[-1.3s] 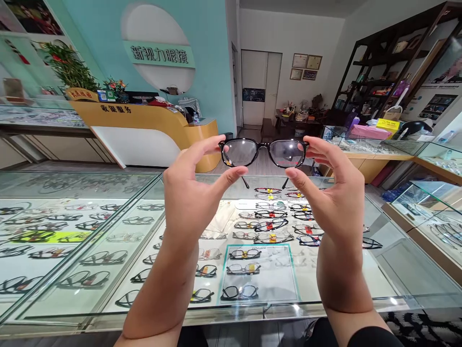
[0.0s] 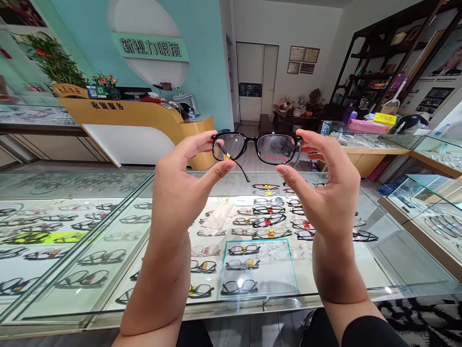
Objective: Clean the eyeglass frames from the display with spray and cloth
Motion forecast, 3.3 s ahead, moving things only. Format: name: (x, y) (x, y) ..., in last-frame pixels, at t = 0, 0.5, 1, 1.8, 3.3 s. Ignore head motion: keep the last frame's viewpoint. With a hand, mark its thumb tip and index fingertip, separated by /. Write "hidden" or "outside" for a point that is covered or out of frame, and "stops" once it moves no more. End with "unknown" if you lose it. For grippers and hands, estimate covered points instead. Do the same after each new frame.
left hand: (238, 157)/(221, 135) (242, 159)/(212, 131) (245, 166)/(208, 117) (257, 174)/(199, 126) (256, 181)/(216, 121)
right hand: (279, 167)/(291, 132) (282, 165)/(286, 132) (286, 161)/(299, 121) (305, 150)/(298, 129) (309, 145)/(300, 138)

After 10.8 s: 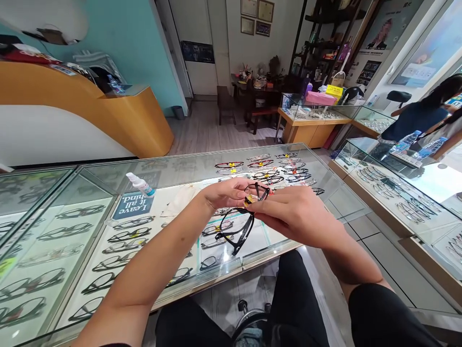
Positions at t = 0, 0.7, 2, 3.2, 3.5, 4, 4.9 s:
black thick-rimmed eyeglasses: (242, 217) (270, 135) (285, 152) stops
thin dark eyeglasses with blue temples: (275, 199) (275, 199) (275, 199) (274, 202) (284, 216) (252, 177) (213, 187)
left hand: (245, 198)/(265, 193) (240, 177)/(232, 184) (222, 212)/(218, 229) (246, 232)/(238, 239) (239, 237)/(233, 243) (217, 186)/(211, 187) (214, 187)/(213, 188)
right hand: (258, 212)/(251, 214) (276, 133)/(274, 133) (286, 142)/(285, 141) (283, 199)/(281, 200) (285, 207)/(285, 209) (257, 175)/(248, 177) (221, 196)/(210, 191)

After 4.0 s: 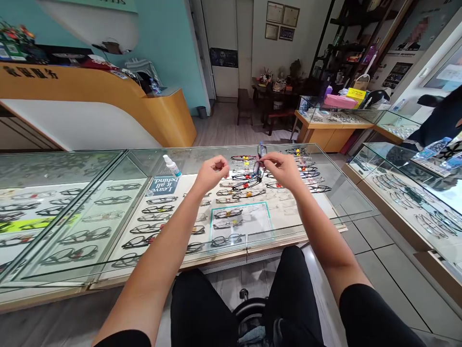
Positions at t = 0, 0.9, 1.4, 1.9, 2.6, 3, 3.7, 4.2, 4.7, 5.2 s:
thin dark eyeglasses with blue temples: (260, 164) (227, 171) (230, 171) (234, 168) (240, 163) (242, 160) (250, 152) (250, 155) (244, 157) (236, 163)
small white and blue spray bottle: (172, 166) (172, 166) (172, 166) (172, 166) (172, 166) (172, 166) (172, 166) (170, 168) (199, 162) (205, 170)
left hand: (231, 171)/(225, 171) (228, 172)/(227, 174) (234, 172)/(228, 173) (229, 168)/(226, 170) (221, 168)/(220, 161) (234, 175)/(235, 173) (207, 162)/(207, 164) (179, 169)/(165, 165) (201, 157)/(203, 164) (193, 153)/(212, 178)
right hand: (265, 163)/(257, 165) (233, 180)/(224, 176) (231, 173)/(235, 173) (237, 171)/(239, 173) (244, 163)/(248, 166) (246, 161)/(249, 164) (257, 155)/(256, 156) (255, 158)/(255, 158) (248, 161)/(250, 163) (238, 167)/(243, 171)

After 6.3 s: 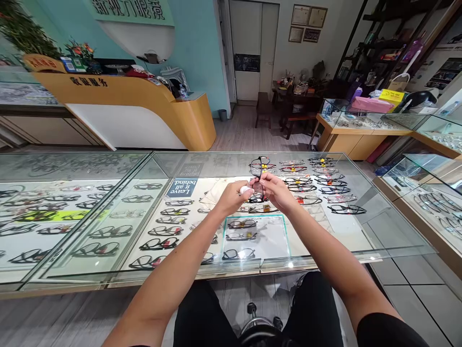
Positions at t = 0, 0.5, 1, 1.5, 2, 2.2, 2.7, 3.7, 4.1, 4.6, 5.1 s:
thin dark eyeglasses with blue temples: (258, 178) (260, 177) (260, 177) (260, 177) (260, 177) (260, 177) (260, 176) (263, 174) (259, 179) (254, 183) (251, 186)
small white and blue spray bottle: (245, 191) (193, 168) stops
cream cleaning cloth: (214, 192) (214, 192) (214, 192) (222, 194) (221, 194) (215, 187) (223, 179) (239, 182) (233, 176) (240, 177) (238, 180)
left hand: (253, 189)/(244, 195) (201, 173)/(198, 170) (203, 174)/(190, 167) (224, 188)/(222, 189) (223, 190)/(220, 191) (216, 178)/(213, 180) (218, 167)/(216, 169) (236, 170)/(235, 168) (234, 168)/(232, 168) (246, 178)/(242, 181) (251, 180)/(238, 177)
right hand: (260, 180)/(261, 182) (261, 179)/(262, 181) (261, 179)/(263, 181) (261, 178)/(263, 181) (261, 179)/(263, 181) (261, 179)/(263, 181) (262, 178)/(264, 181) (264, 176)/(266, 178) (259, 180)/(262, 184) (255, 184)/(257, 188) (251, 188)/(253, 191)

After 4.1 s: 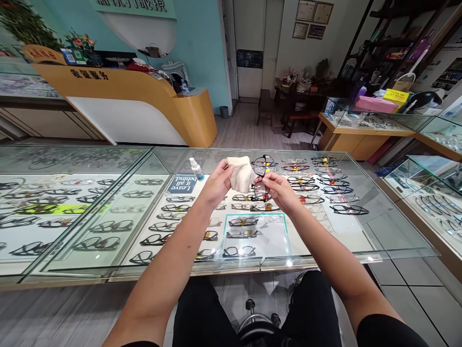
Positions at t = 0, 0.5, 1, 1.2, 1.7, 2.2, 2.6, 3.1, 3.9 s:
thin dark eyeglasses with blue temples: (261, 177) (256, 181) (254, 184) (254, 184) (255, 181) (269, 144) (270, 142) (264, 143) (265, 148)
cream cleaning cloth: (241, 173) (248, 176) (247, 179) (248, 180) (253, 177) (269, 123) (265, 116) (256, 110) (267, 107)
left hand: (236, 166)/(234, 166) (249, 176)/(244, 179) (253, 178)/(240, 174) (256, 179)/(251, 175) (260, 183)/(254, 177) (280, 143)/(264, 139) (277, 132)/(261, 140) (265, 122)/(256, 135) (260, 130)/(254, 146)
right hand: (262, 179)/(264, 182) (257, 183)/(259, 186) (254, 186)/(255, 190) (255, 186)/(254, 189) (258, 185)/(254, 191) (272, 140)/(270, 157) (271, 134)/(265, 162) (265, 139)/(259, 157) (268, 147)/(263, 162)

